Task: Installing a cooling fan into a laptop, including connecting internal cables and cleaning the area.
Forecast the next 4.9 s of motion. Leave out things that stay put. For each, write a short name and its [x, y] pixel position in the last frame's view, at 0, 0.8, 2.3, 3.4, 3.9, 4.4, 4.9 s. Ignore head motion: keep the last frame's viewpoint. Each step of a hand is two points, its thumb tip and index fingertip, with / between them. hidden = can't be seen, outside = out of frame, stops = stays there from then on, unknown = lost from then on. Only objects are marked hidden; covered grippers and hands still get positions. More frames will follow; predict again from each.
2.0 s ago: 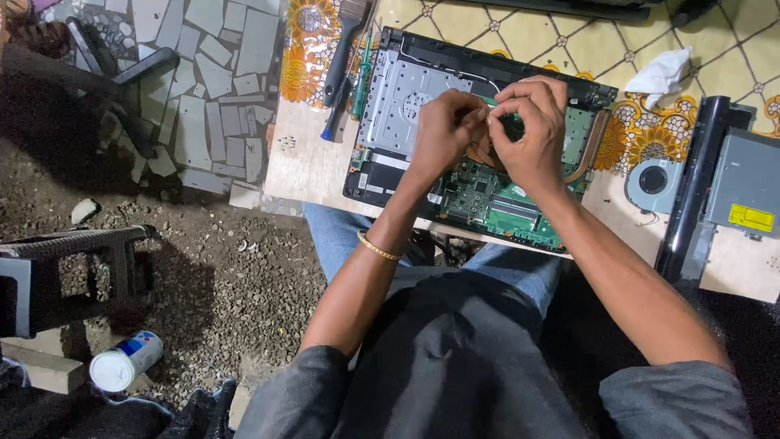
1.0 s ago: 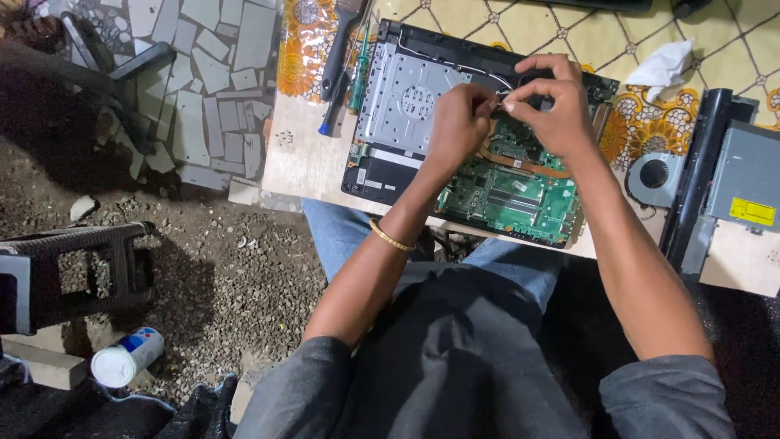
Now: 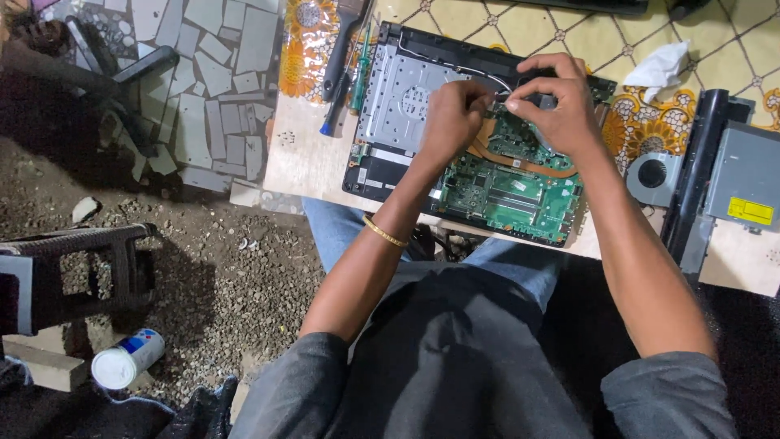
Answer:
left hand: [479, 106]/[487, 100] [460, 102]/[466, 98] [481, 101]/[490, 87] [477, 99]/[488, 89] [488, 100]/[488, 93] stops

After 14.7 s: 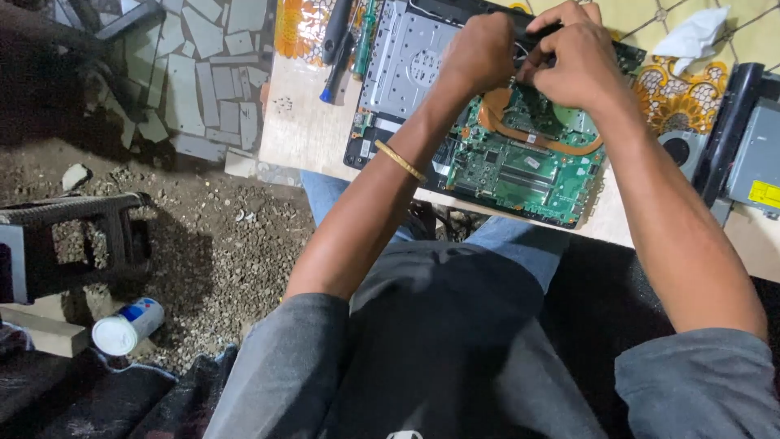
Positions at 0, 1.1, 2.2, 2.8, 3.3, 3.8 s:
left hand: [502, 56]/[500, 53] [513, 62]/[514, 54] [425, 161]/[430, 149] stops
right hand: [532, 70]/[529, 69] [532, 74]/[530, 75] [523, 84]/[524, 76] [520, 76]/[519, 72] [521, 68]/[527, 62] [520, 75]/[525, 65]

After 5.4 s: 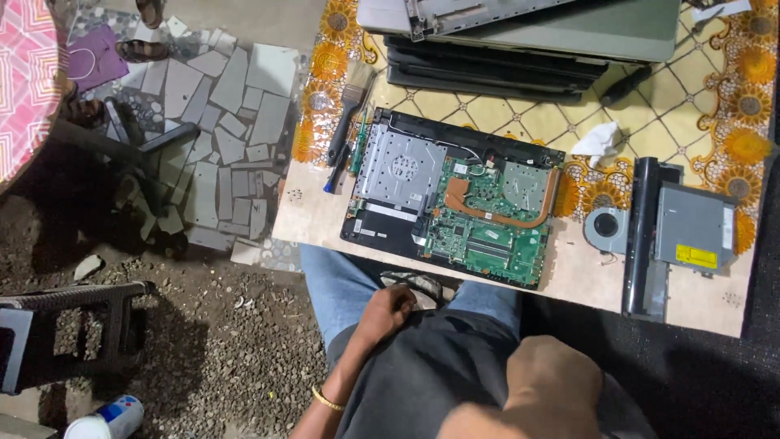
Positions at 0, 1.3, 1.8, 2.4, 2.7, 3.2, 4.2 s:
crumpled white tissue: [597, 143] [597, 143] [597, 143] [597, 143] [597, 143] [597, 143] [587, 170]
left hand: [408, 306]/[415, 304] [406, 309]/[400, 287] [403, 296]/[407, 293] [413, 316]/[418, 317] [511, 332]/[525, 298] [473, 283]/[475, 280] [583, 171]/[590, 163]

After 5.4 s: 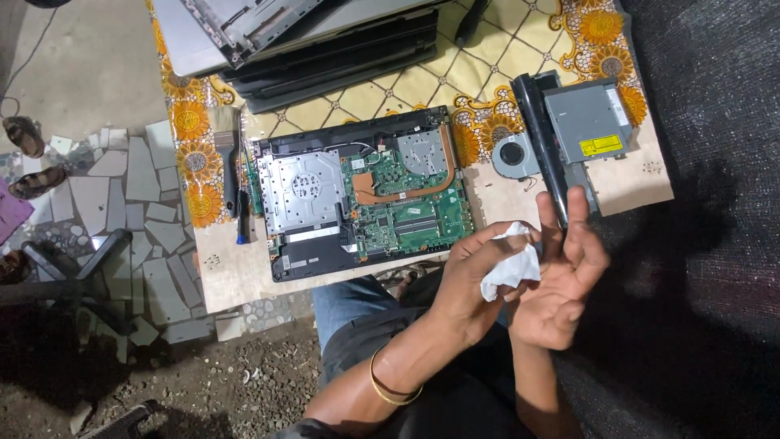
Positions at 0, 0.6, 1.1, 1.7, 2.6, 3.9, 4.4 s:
crumpled white tissue: [512, 265] [511, 256] [463, 233] [485, 305] [461, 312] [415, 304] [424, 302]
left hand: [520, 244]/[532, 236] [510, 240]/[515, 234] [452, 217]/[453, 219] [482, 292]/[483, 291] [454, 309]/[468, 293] [414, 296]/[425, 290] [428, 308]/[420, 253]
right hand: [576, 306]/[576, 228] [610, 279]/[585, 215] [561, 284]/[556, 254] [614, 253]/[570, 291] [589, 250]/[561, 283] [511, 378]/[493, 398] [448, 300]/[441, 270]

